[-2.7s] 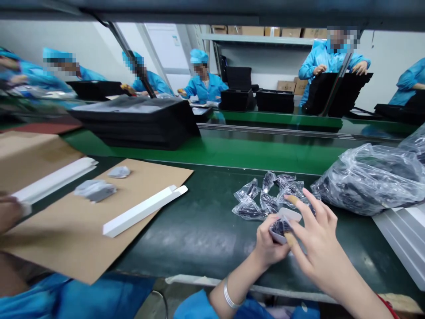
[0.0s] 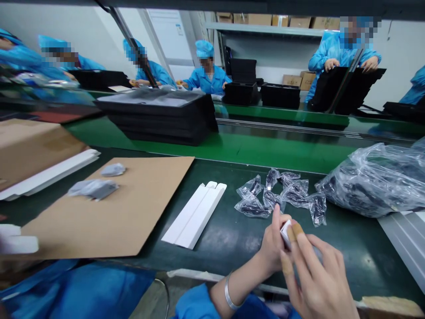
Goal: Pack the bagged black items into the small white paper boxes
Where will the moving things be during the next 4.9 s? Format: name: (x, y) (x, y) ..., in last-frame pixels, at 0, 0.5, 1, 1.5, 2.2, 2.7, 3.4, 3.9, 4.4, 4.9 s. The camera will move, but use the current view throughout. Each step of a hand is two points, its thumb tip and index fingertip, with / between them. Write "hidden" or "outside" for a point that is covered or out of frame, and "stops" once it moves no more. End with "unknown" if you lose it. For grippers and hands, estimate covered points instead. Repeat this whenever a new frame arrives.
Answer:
long white paper box: (287, 234) (284, 272) (290, 260) outside outside outside hidden hidden hidden hidden
long white paper box: (207, 215) (207, 215) (207, 215) (205, 212) (213, 220) (255, 233) (279, 216) (298, 244) (296, 239) (304, 238)
bagged black item: (317, 209) (317, 209) (317, 209) (317, 209) (317, 209) (316, 211) (334, 217) (310, 238) (306, 237) (304, 235)
left hand: (300, 238)/(275, 207) (285, 266)/(285, 281) (286, 251)/(302, 266) (216, 206)/(203, 197) (221, 204)/(208, 198) (254, 209)/(246, 200) (277, 224)/(267, 203) (301, 246)/(303, 228) (298, 241)/(296, 225) (303, 243)/(292, 227)
right hand: (287, 253)/(281, 242) (305, 268)/(290, 256) (301, 285)/(293, 249) outside outside (306, 216)/(312, 206) (352, 221)/(356, 205) (333, 253)/(310, 258) (319, 244)/(313, 242) (315, 255)/(316, 237)

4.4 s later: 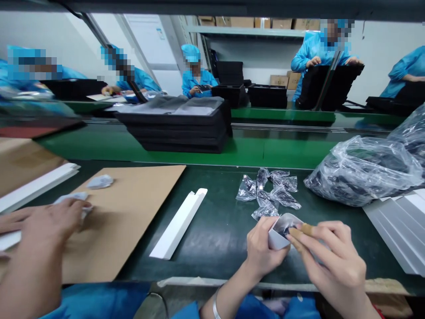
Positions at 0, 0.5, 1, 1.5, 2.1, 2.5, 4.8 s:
long white paper box: (282, 234) (287, 232) (294, 228) (285, 233) (278, 239) (279, 240) outside
long white paper box: (179, 223) (179, 223) (179, 223) (179, 223) (179, 223) (179, 223) (236, 218)
left hand: (285, 236)/(281, 221) (290, 237)/(276, 222) (298, 235)/(294, 229) (294, 237)/(278, 223) (287, 245)/(274, 225) (291, 247)/(283, 227) (256, 218)/(226, 204)
right hand: (300, 236)/(293, 235) (299, 247)/(297, 229) (303, 240)/(302, 232) (289, 239)/(282, 227) (286, 263)/(277, 256) (297, 256)/(285, 254) outside

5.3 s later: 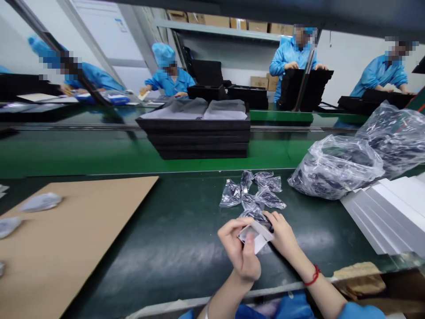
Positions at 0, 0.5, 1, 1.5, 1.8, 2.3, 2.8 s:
long white paper box: (254, 237) (262, 242) (262, 244) (260, 236) (255, 225) (255, 220) (254, 229)
bagged black item: (259, 218) (266, 225) (287, 245) (262, 231) (256, 222) hidden hidden
left hand: (249, 234)/(243, 225) (275, 240)/(268, 229) (281, 247)/(274, 228) (278, 232)/(259, 218) (271, 226)/(253, 214) (269, 222)/(250, 212) (272, 229)/(255, 217)

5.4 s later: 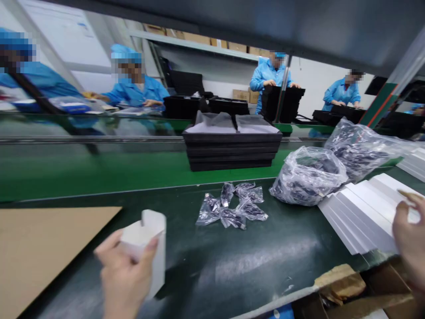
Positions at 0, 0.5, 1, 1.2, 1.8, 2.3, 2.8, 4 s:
long white paper box: hidden (241, 249) (234, 251) (230, 255) (229, 254) (234, 246) (235, 248) (235, 265)
bagged black item: (252, 210) (251, 210) (274, 246) (247, 251) (236, 239) (228, 250) (227, 247) hidden
right hand: (400, 203)/(394, 191) (251, 214)/(255, 208) (284, 252)/(284, 241) (246, 246)/(250, 255) (237, 236)/(239, 236) (226, 248)/(230, 243) (238, 240)/(233, 236) (236, 265)/(231, 258)

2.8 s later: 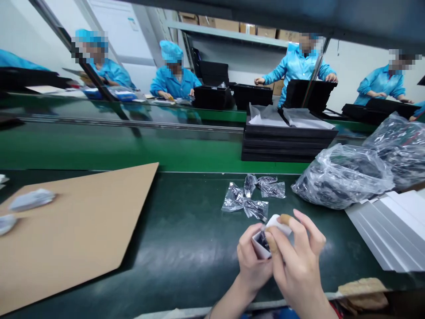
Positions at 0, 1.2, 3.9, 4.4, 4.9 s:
long white paper box: (267, 240) (268, 256) outside hidden hidden
long white paper box: hidden (142, 267) (225, 226) (279, 239) (281, 238)
bagged black item: (256, 209) (256, 209) (256, 209) (270, 208) (313, 236)
left hand: (271, 237)/(257, 225) (282, 253)/(264, 236) (230, 227)/(217, 216) (278, 237)/(277, 234) (287, 242)/(281, 231)
right hand: (275, 234)/(268, 229) (271, 258)/(266, 249) (317, 219)/(315, 203) (272, 211)/(275, 208) (353, 263)/(325, 249)

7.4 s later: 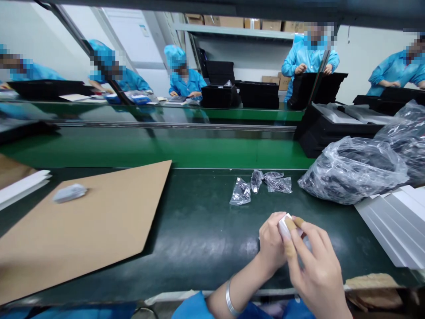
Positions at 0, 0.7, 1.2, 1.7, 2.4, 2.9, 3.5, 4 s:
long white paper box: (286, 228) (299, 249) (378, 235) outside hidden hidden hidden hidden
long white paper box: hidden (177, 230) (177, 230) (172, 230) (207, 247) (274, 225) (275, 225) (277, 231)
bagged black item: (280, 184) (280, 184) (280, 184) (280, 184) (277, 197) (314, 217) (290, 225) (280, 229)
left hand: (297, 230)/(287, 217) (308, 248)/(318, 245) (234, 200)/(229, 190) (204, 208)/(194, 197) (235, 226)/(232, 218) (274, 229)/(271, 220) (282, 236)/(280, 219) (291, 237)/(282, 220)
right hand: (288, 241)/(283, 226) (316, 248)/(305, 239) unknown

